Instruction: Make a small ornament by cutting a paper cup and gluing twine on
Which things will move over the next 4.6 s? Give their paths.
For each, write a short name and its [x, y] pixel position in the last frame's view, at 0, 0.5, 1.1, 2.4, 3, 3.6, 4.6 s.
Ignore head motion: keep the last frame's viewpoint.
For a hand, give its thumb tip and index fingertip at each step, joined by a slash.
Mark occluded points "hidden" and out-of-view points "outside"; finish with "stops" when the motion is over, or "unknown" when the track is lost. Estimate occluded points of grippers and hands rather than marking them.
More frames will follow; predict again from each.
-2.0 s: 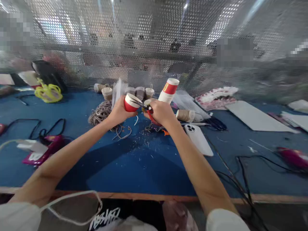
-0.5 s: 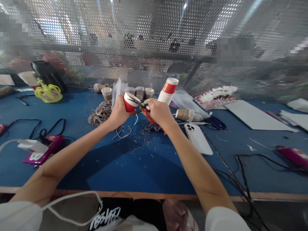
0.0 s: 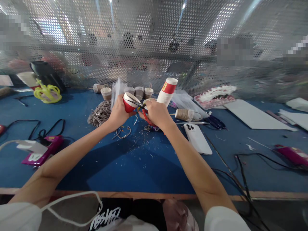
red-handled scissors: [142, 108] [142, 105] [142, 107] [142, 106] [145, 104] [145, 106] [147, 103]
left hand: [139, 109]/[127, 97] [137, 110]/[127, 96] [136, 110]/[126, 97] [138, 110]/[127, 95] [131, 109]/[127, 94] [131, 110]/[127, 96] [134, 110]/[126, 97]
right hand: [140, 111]/[145, 105] [142, 108]/[145, 106] [142, 110]/[147, 105] [142, 108]/[145, 106] [144, 106]/[151, 103] [145, 107]/[148, 105] [140, 107]/[147, 108]

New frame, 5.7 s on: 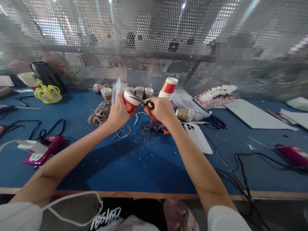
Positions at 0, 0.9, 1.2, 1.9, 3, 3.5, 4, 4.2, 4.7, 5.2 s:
left hand: [140, 110]/[127, 95] [135, 108]/[126, 93] [136, 108]/[126, 94] [136, 108]/[126, 92] [133, 107]/[125, 91] stops

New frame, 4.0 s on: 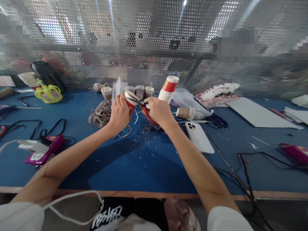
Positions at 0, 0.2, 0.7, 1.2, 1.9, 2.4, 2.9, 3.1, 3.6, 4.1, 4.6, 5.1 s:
red and white paper cup: [131, 100] [131, 100] [131, 99] [131, 100] [131, 99] [132, 101] [135, 105] [136, 106] [134, 111] [130, 110] [131, 109] [130, 107]
red-handled scissors: [143, 105] [143, 105] [144, 104] [144, 104] [143, 104] [150, 101] [152, 102] [150, 103] [149, 105] [145, 108] [144, 109] [151, 107]
left hand: [132, 107]/[125, 92] [132, 107]/[126, 92] [133, 105]/[125, 91] [132, 106]/[126, 92] [131, 106]/[125, 92] [131, 107]/[127, 92] [135, 112]/[141, 103] [134, 113]/[139, 105] [133, 117]/[130, 103] [134, 115]/[124, 102] [134, 116]/[127, 101] [129, 109]/[132, 100]
right hand: [147, 106]/[148, 104] [144, 106]/[146, 105] [142, 107]/[147, 104] [143, 107]/[150, 102] [145, 105]/[148, 103] [143, 95]/[145, 106] [141, 97]/[141, 106] [140, 98]/[142, 108] [140, 102]/[144, 105] [145, 109]/[146, 108] [144, 111]/[145, 105] [153, 110]/[151, 104]

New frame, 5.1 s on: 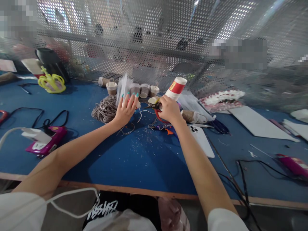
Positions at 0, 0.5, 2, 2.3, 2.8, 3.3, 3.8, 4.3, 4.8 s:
red and white paper cup: [135, 105] [135, 105] [137, 107] [142, 98] [153, 108] [152, 108] [153, 109] stops
red-handled scissors: [155, 107] [156, 105] [151, 105] [160, 99] [170, 101] [170, 100] [170, 99] [172, 98] [173, 98]
left hand: [133, 107]/[137, 98] [133, 109]/[140, 101] [140, 113]/[134, 97] [138, 104]/[146, 89] [150, 115]/[169, 107] [148, 115]/[171, 109] [147, 116]/[172, 108] [151, 116]/[174, 111] [153, 118]/[176, 112]
right hand: [157, 109]/[156, 104] [158, 108]/[157, 103] [152, 108]/[152, 105] [157, 101]/[160, 97] [164, 99]/[164, 95] [166, 98]/[167, 99] [167, 98]/[170, 100] [169, 96]/[169, 99] [167, 95]/[168, 98]

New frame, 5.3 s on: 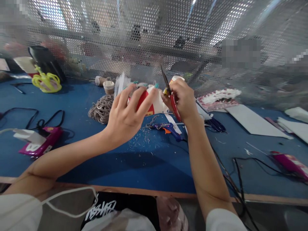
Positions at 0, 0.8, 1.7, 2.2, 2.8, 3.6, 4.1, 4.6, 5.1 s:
red and white paper cup: [148, 101] [145, 99] [147, 100] [146, 97] [142, 96] [136, 98] [136, 98] [140, 103] [134, 107]
red-handled scissors: [169, 92] [160, 102] [159, 103] [157, 100] [155, 103] [151, 109] [152, 108] [154, 103] [152, 106]
left hand: [142, 111]/[157, 90] [139, 107]/[147, 80] [143, 106]/[148, 83] [140, 102]/[142, 84] [136, 103]/[137, 82] [135, 103]/[139, 88] [136, 105]/[141, 87] [141, 110]/[139, 90] [136, 113]/[132, 106]
right hand: [158, 93]/[168, 98] [150, 105]/[159, 106] [150, 105]/[157, 105] [152, 103]/[157, 105] [153, 105]/[155, 104] [149, 109]/[150, 107] [150, 109]/[151, 106] [153, 106]/[153, 103] [155, 108]/[154, 104]

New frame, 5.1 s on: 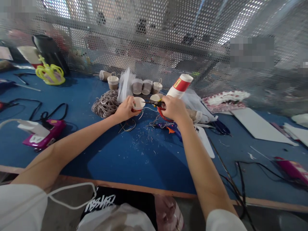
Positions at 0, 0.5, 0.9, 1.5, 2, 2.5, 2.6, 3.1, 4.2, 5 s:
red and white paper cup: [138, 105] [140, 107] [140, 106] [139, 110] [138, 109] [137, 109] [137, 109] [136, 108] [134, 107] [139, 93]
red-handled scissors: [157, 104] [154, 108] [154, 108] [153, 108] [150, 108] [147, 109] [147, 109] [146, 108] [146, 108] [152, 101]
left hand: [140, 111]/[136, 103] [138, 112]/[140, 100] [137, 111]/[138, 99] [141, 115]/[137, 96] [139, 115]/[135, 95] [139, 114]/[135, 95] [139, 114]/[135, 95] [139, 113]/[134, 96] [138, 112]/[136, 101] [140, 104]/[141, 86]
right hand: [160, 106]/[159, 103] [157, 110]/[157, 105] [159, 110]/[158, 105] [155, 110]/[155, 105] [153, 110]/[153, 105] [151, 111]/[151, 108] [151, 111]/[151, 108] [148, 111]/[151, 108] [150, 110]/[150, 107] [149, 106]/[153, 101]

